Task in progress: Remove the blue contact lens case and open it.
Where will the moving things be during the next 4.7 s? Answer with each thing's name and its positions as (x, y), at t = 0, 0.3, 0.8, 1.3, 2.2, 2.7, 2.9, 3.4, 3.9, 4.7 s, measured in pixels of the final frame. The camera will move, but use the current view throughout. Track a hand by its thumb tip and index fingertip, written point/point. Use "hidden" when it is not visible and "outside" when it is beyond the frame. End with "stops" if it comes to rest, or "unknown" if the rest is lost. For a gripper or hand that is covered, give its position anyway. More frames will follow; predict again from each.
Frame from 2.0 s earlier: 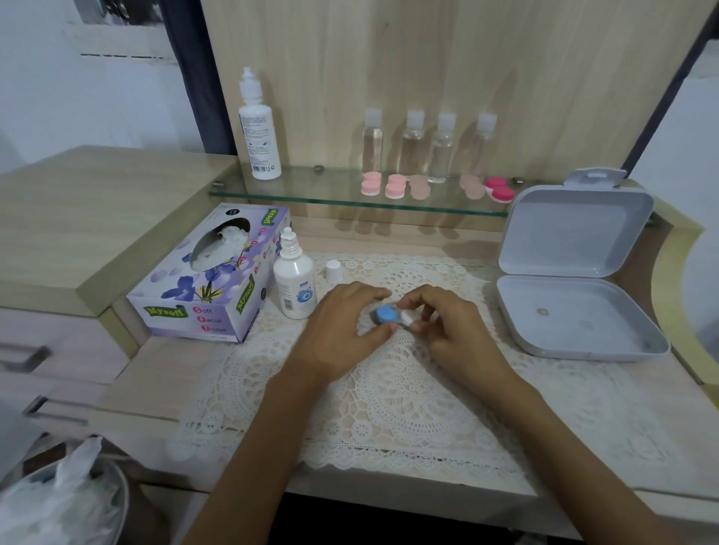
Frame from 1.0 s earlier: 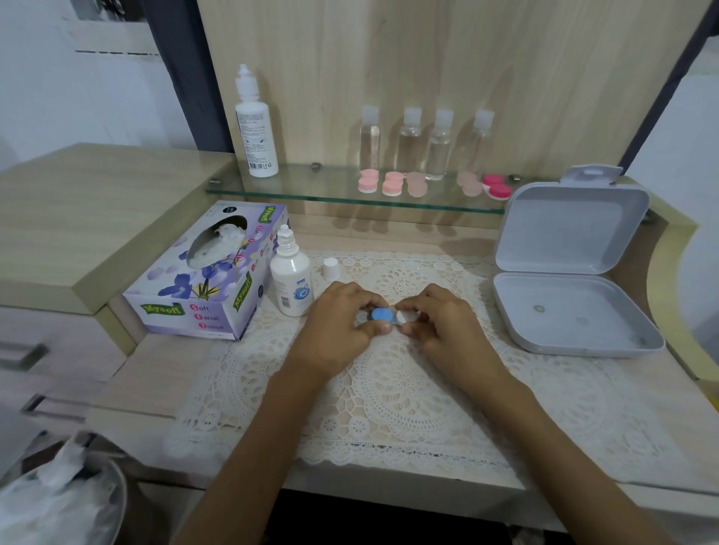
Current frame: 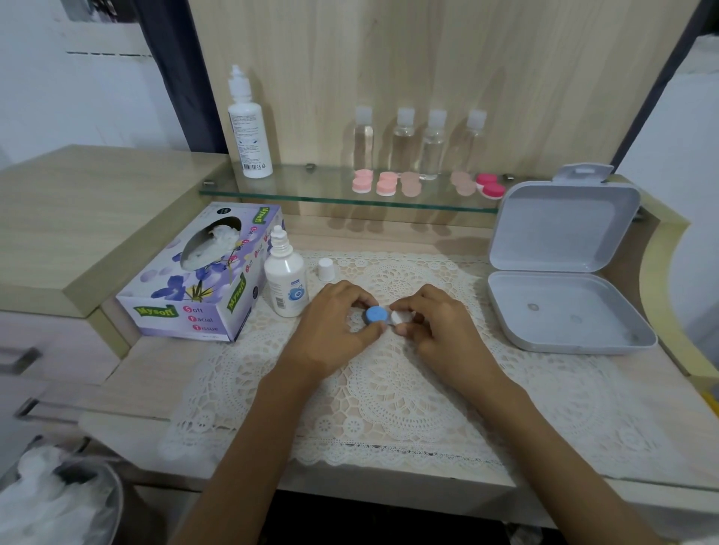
blue lens case cap: (376, 314) (376, 316) (377, 316) (377, 314) (377, 313) (376, 311) (376, 310) (356, 294) (360, 303) (363, 296)
left hand: (384, 323)/(377, 309) (371, 327)/(381, 307) (370, 325)/(386, 305) (374, 323)/(385, 302) (371, 324)/(384, 303) (381, 322)/(378, 307) (384, 320)/(378, 306) (356, 300)/(357, 277) (351, 304)/(364, 294) (386, 315)/(387, 300)

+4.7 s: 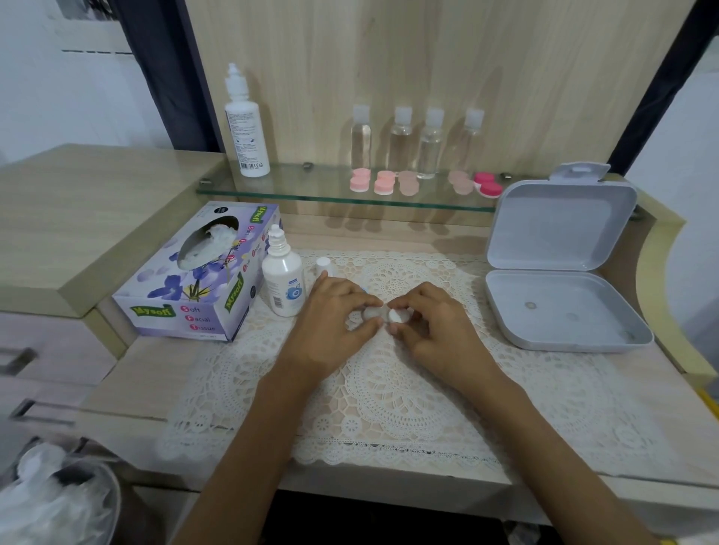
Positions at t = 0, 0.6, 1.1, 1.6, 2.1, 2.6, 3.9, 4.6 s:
white lens case cap: (397, 316) (398, 312) (398, 314) (399, 313) (398, 313) (399, 312) (405, 295) (405, 292)
left hand: (384, 314)/(385, 299) (383, 313)/(383, 297) (383, 314)/(384, 296) (384, 314)/(383, 298) (385, 315)/(385, 299) (384, 315)/(384, 299) (382, 315)/(379, 297) (383, 315)/(379, 283)
right hand: (385, 322)/(385, 303) (384, 319)/(394, 310) (396, 324)/(389, 313) (380, 320)/(390, 302) (384, 314)/(397, 271) (386, 315)/(395, 276) (421, 301)/(399, 289) (392, 319)/(394, 303)

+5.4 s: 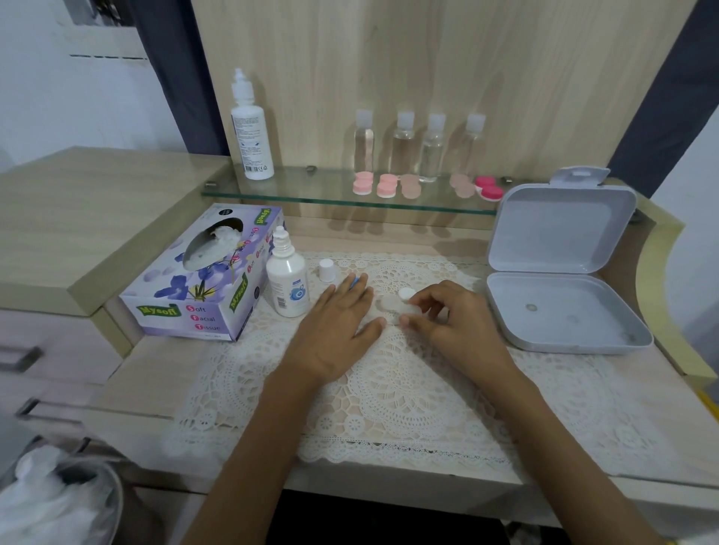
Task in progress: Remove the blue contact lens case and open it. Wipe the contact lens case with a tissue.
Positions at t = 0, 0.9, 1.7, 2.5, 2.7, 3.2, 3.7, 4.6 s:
translucent contact lens case base: (398, 307) (489, 288) (523, 306) (478, 282) (413, 309) (393, 324) stops
left hand: (382, 314)/(374, 278) (384, 315)/(374, 279) (384, 314)/(374, 280) (383, 315)/(376, 281) (385, 319)/(384, 287) (390, 328)/(392, 313) (390, 308)/(395, 295) (229, 240)/(227, 237)
right hand: (398, 316)/(408, 300) (489, 298)/(502, 291) (520, 319)/(524, 301) (480, 293)/(491, 275) (423, 312)/(426, 295) (401, 328)/(403, 311) stops

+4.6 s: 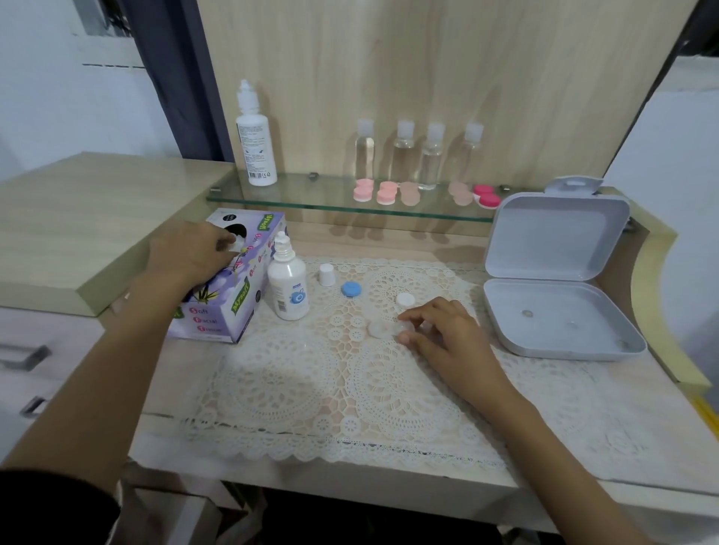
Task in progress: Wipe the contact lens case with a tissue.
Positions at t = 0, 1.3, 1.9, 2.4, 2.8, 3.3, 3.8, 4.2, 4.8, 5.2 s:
white tissue: (236, 244) (235, 218) (377, 328) (366, 332) (362, 328) (363, 329) (363, 325) (357, 319) (385, 329) (390, 331)
left hand: (232, 245)/(230, 241) (192, 203)/(205, 193) (368, 312)/(377, 315) (385, 322)/(378, 328) (376, 318)/(381, 323) (390, 329)/(383, 331) (387, 330)/(380, 331) (384, 321)/(380, 325) (394, 326)/(405, 320) (396, 331)/(404, 322)

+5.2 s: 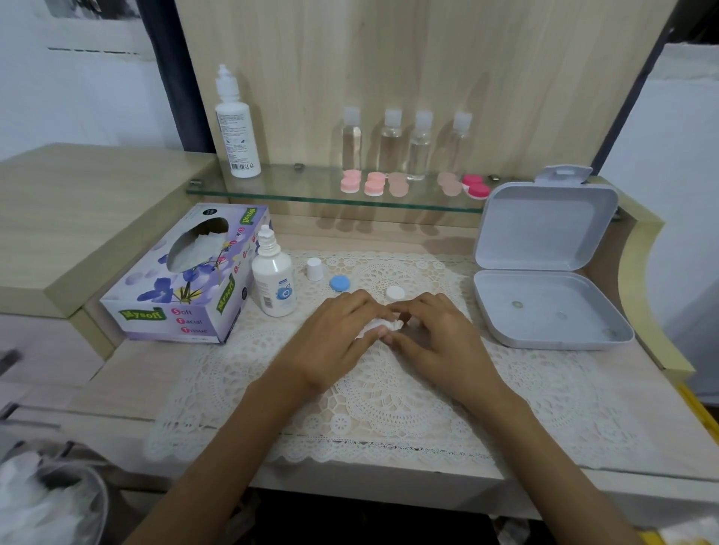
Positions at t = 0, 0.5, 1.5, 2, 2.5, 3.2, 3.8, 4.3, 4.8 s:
white tissue: (380, 326) (371, 327) (369, 328) (366, 326) (369, 323) (369, 322) (381, 310) (396, 299) (402, 315)
left hand: (386, 326)/(394, 316) (387, 333)/(389, 303) (378, 330)/(384, 319) (379, 332)/(382, 310) (377, 334)/(382, 301) (381, 334)/(381, 299) (380, 333)/(382, 291) (386, 333)/(389, 283) (387, 330)/(388, 281)
right hand: (383, 329)/(383, 308) (392, 323)/(388, 318) (391, 326)/(386, 323) (388, 326)/(385, 317) (389, 330)/(392, 322) (394, 322)/(393, 318) (403, 308)/(407, 319) (414, 305)/(406, 291) (399, 320)/(388, 328)

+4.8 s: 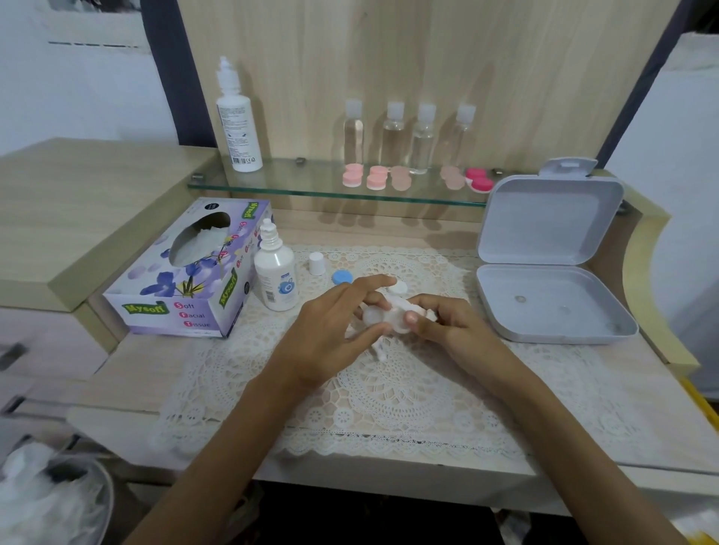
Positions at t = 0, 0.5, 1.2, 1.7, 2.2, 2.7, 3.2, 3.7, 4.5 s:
translucent contact lens case base: (384, 317) (381, 311) (389, 312) (390, 309) (394, 315) (396, 305) (403, 308) (419, 307) hidden
white tissue: (404, 309) (408, 323) (391, 328) (384, 325) (368, 327) (376, 332) (379, 334) (380, 334) (301, 354)
left hand: (389, 324)/(391, 275) (389, 317)/(385, 269) (388, 327)/(392, 308) (367, 305)/(379, 301) (376, 305)/(375, 303) (378, 310)/(371, 307) (379, 315)/(375, 314) (384, 318)/(380, 317) (271, 366)/(276, 346)
right hand: (402, 314)/(391, 322) (408, 297)/(413, 324) (403, 300)/(385, 320) (402, 299)/(397, 320) (382, 333)/(388, 302) (395, 316)/(393, 283) (401, 309)/(403, 289) (400, 301)/(395, 288) (326, 341)/(326, 336)

